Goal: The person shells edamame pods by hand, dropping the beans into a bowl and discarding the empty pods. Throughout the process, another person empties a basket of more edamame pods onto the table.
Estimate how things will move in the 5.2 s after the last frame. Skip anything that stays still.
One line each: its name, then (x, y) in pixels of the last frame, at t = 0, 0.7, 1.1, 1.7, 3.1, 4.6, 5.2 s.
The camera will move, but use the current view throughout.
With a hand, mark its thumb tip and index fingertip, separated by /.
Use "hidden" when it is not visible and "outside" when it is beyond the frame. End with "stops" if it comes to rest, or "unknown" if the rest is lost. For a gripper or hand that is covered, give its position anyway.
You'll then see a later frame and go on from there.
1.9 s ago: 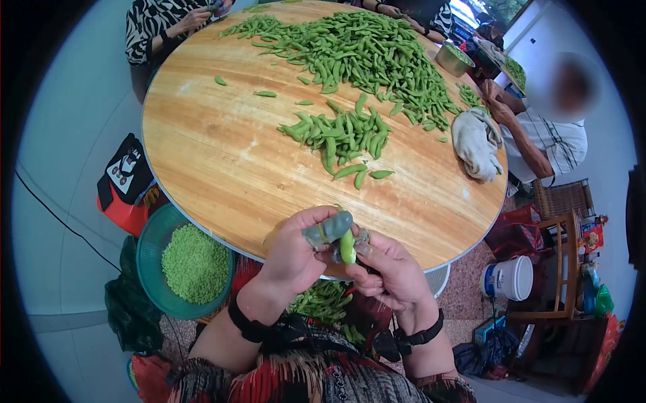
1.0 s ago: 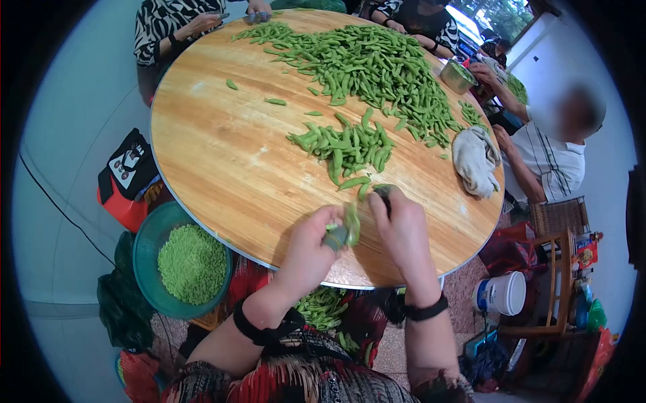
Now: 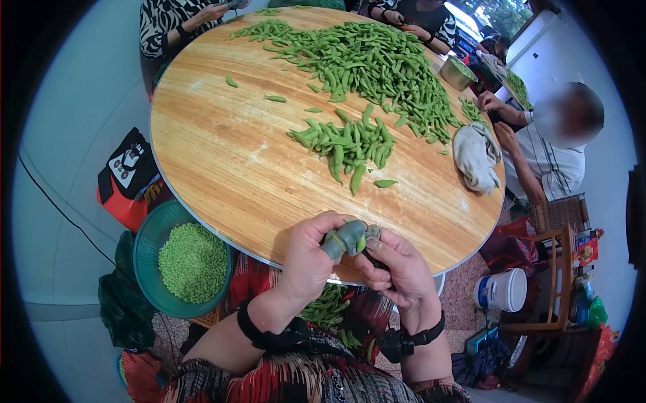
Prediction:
small black-handled blade: (372, 238) (369, 245) (369, 241) (363, 234) (359, 167) (359, 215) (349, 212)
green edamame pod: (360, 243) (354, 254) (350, 232) hidden hidden hidden hidden
green edamame pod: (357, 177) (357, 177) (357, 177) (357, 177) (355, 179) (338, 198) (328, 186)
left hand: (352, 235)/(359, 227) (355, 247)/(359, 244) (352, 246)/(360, 223) (332, 252)/(346, 238) (178, 263)/(180, 247) (335, 208)/(342, 204) (319, 208)/(324, 180)
right hand: (374, 238)/(361, 249) (363, 252)/(354, 259) (363, 246)/(358, 260) (351, 238)/(360, 240) (372, 185)/(371, 174) (347, 222)/(347, 232) (348, 212)/(343, 224)

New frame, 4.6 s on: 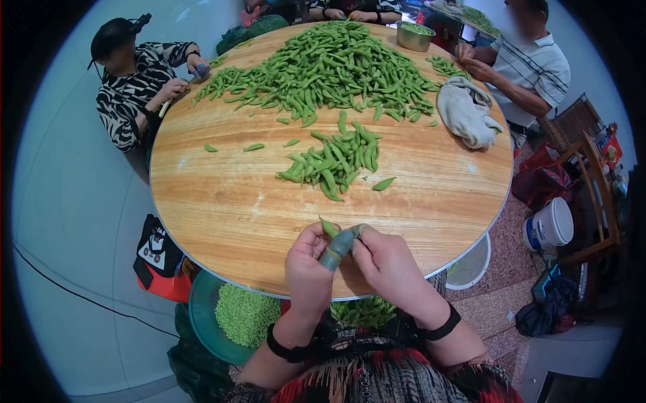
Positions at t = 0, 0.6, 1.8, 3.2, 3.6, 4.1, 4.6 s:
small black-handled blade: (359, 233) (352, 231) (371, 224) (360, 248) (361, 244) (363, 244) (366, 244)
green edamame pod: (330, 229) (322, 218) (346, 245) hidden hidden hidden hidden
green edamame pod: (384, 184) (384, 184) (384, 184) (350, 255) (333, 248) (367, 275) hidden
handful of shelled beans: hidden hidden (335, 246) hidden (320, 257) (341, 269) (335, 264)
left hand: (334, 235)/(340, 228) (324, 238)/(319, 211) (344, 253)/(346, 236) (338, 247)/(341, 246) (343, 264)/(339, 245) (355, 272)/(364, 246) (343, 249)/(348, 235)
right hand: (349, 244)/(355, 251) (350, 232)/(351, 244) (362, 229)/(361, 228) (358, 257)/(360, 277) (352, 252)/(353, 263) (349, 185)/(362, 180) (366, 251)/(365, 263)

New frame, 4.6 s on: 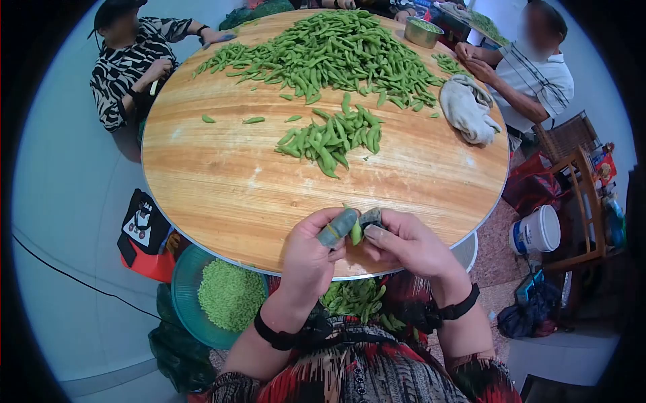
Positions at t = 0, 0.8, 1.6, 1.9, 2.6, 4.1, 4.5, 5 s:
small black-handled blade: (370, 220) (369, 216) (360, 176) (372, 223) (366, 240) (338, 160) (360, 207) (345, 229)
green edamame pod: (355, 229) (343, 217) (369, 256) hidden hidden hidden hidden hidden
green edamame pod: hidden hidden (337, 177) (345, 219) (351, 239) hidden hidden hidden
green edamame pod: hidden hidden hidden hidden hidden (328, 167) (347, 212) (329, 227)
handful of shelled beans: (336, 239) (327, 228) hidden hidden hidden (287, 230) (292, 230) (299, 230)
left hand: (345, 223)/(351, 210) (347, 221)/(347, 210) (349, 262)/(361, 233) (340, 230)/(343, 214) (341, 229)/(347, 222) (279, 207)/(287, 207) (326, 233)/(333, 198) (327, 234)/(317, 207)
right hand: (370, 227)/(367, 240) (360, 229)/(361, 231) (356, 184)/(364, 177) (356, 238)/(361, 230) (366, 241)/(356, 252) (340, 170)/(346, 160) (360, 215)/(346, 211) (348, 235)/(347, 251)

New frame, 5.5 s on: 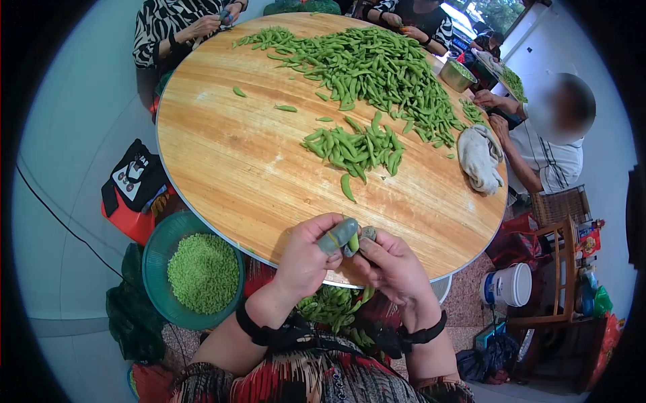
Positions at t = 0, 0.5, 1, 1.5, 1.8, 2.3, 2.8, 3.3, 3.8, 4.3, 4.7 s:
small black-handled blade: (367, 237) (389, 214) (372, 218) (364, 278) (350, 174) (355, 231) (369, 240) (366, 222) (370, 201) (364, 213) (371, 235)
green edamame pod: (353, 241) (358, 220) (362, 256) (364, 321) hidden hidden hidden hidden hidden hidden hidden
green edamame pod: (346, 187) (346, 187) (346, 187) (346, 187) (348, 188) (336, 239) (352, 251) (343, 219) (336, 235) hidden hidden
green edamame pod: hidden hidden hidden hidden hidden hidden hidden hidden (351, 201) (344, 217) (348, 236)
handful of shelled beans: (330, 232) (343, 237) (332, 249) (252, 243) hidden hidden hidden hidden hidden hidden hidden
left hand: (346, 241)/(352, 227) (355, 235)/(363, 207) (356, 254)/(359, 237) (260, 236)/(267, 225) (186, 255)/(184, 241) (333, 243)/(344, 229) (343, 234)/(345, 230) (348, 226)/(351, 217) (327, 229)/(342, 222) (350, 253)/(357, 232) (340, 242)/(350, 226)
right hand: (363, 238)/(359, 252) (375, 220)/(373, 214) (365, 229)/(366, 217) (367, 274)/(359, 262) (360, 190)/(356, 177) (350, 239)/(347, 255) (367, 246)/(371, 270) (360, 230)/(354, 246) (372, 207)/(376, 202) (356, 220)/(362, 217) (378, 233)/(372, 255)

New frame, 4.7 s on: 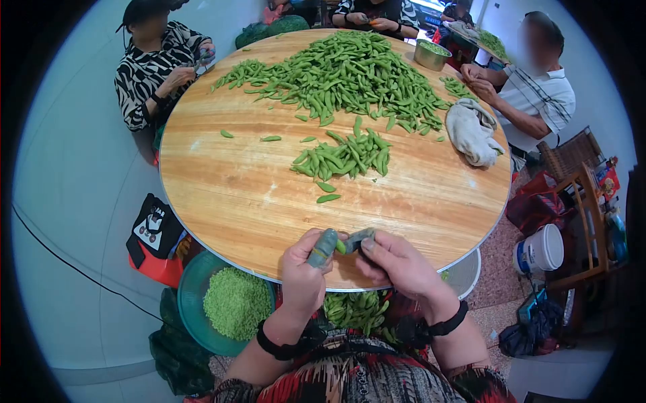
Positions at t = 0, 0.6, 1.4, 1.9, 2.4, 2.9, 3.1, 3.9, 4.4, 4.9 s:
small black-handled blade: (360, 240) (357, 247) (352, 220) (355, 247) (362, 241) (337, 184) (341, 192) (367, 246) (361, 218) (393, 189)
green edamame pod: (328, 198) (328, 198) (332, 230) (339, 246) (338, 241) (330, 247) (347, 261) hidden hidden hidden
green edamame pod: (326, 186) (326, 186) (326, 186) (326, 186) (326, 186) (326, 186) (331, 192) (355, 259) (347, 238) hidden
left hand: (335, 252)/(341, 236) (341, 255)/(343, 245) (333, 253)/(336, 231) (331, 239)/(337, 234) (351, 251)/(351, 242) (328, 250)/(333, 232) (340, 261)/(348, 244) (347, 266)/(348, 245) (338, 249)/(340, 228) (359, 244)/(355, 218)
right hand: (366, 237)/(366, 258) (354, 253)/(355, 267) (347, 229)/(356, 225) (359, 249)/(359, 271) (356, 251)/(353, 259) (332, 189)/(343, 184) (334, 198)/(342, 192) (367, 251)/(366, 267) (364, 211)/(366, 227) (384, 198)/(392, 194)

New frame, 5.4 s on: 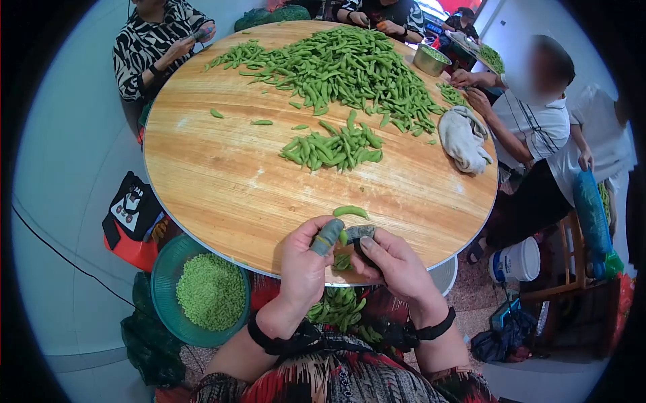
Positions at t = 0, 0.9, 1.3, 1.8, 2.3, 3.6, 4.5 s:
small black-handled blade: (360, 236) (355, 228) (366, 211) (356, 234) (352, 240) stops
green edamame pod: (342, 237) (341, 249) (349, 263) hidden hidden hidden hidden
green edamame pod: (350, 211) (350, 211) (345, 213) (339, 235) (339, 247) (322, 239) (325, 232)
left hand: (336, 229)/(340, 222) (336, 243)/(337, 229) (339, 257)/(350, 239) (329, 231)/(335, 227) (328, 231)/(339, 233) (320, 236)/(330, 218) (339, 244)/(342, 239)
right hand: (364, 239)/(358, 256) (353, 231)/(349, 243) (362, 219)/(368, 210) (358, 240)/(356, 260) (351, 246)/(347, 260) (347, 245)/(345, 235) (355, 242)/(348, 256)

